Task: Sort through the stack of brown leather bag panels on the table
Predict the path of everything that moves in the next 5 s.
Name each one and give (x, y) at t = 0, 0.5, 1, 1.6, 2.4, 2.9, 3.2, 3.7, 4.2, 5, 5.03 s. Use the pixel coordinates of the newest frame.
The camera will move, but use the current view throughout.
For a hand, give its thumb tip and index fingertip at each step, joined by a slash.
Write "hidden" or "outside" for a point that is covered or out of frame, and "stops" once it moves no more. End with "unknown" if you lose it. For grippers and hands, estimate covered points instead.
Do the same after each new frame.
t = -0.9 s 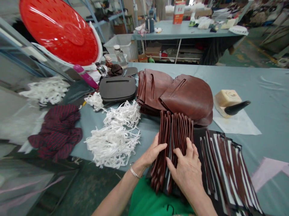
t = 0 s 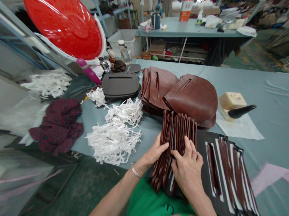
left hand: (169, 144)/(167, 131) (169, 153)/(166, 132) (165, 151)/(164, 132) (162, 150)/(163, 132) (162, 151)/(163, 133) (163, 146)/(164, 133) (161, 143)/(164, 134) (162, 143)/(165, 135) (161, 145)/(164, 135) (159, 141)/(164, 133) (159, 141)/(165, 133)
right hand: (176, 158)/(173, 153) (170, 157)/(174, 152) (173, 156)/(173, 146) (166, 155)/(172, 151) (172, 157)/(174, 152) (172, 157)/(171, 153) (166, 151)/(173, 153) (171, 154)/(171, 145) (168, 150)/(172, 146) (166, 149)/(171, 147) (165, 149)/(171, 147)

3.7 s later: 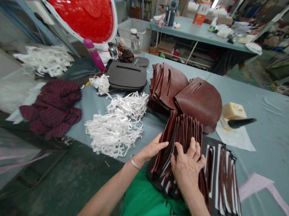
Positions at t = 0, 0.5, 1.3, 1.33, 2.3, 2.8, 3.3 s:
stack of brown leather bag panels with black linings: (180, 153) (180, 153) (181, 153) (181, 153) (182, 153) (166, 147) (174, 147)
right hand: (175, 154)/(176, 145) (173, 150)/(176, 146) (171, 148)/(176, 147) (171, 148)/(176, 147) (179, 155)/(181, 148) (239, 183)/(236, 184) (234, 178)/(230, 178)

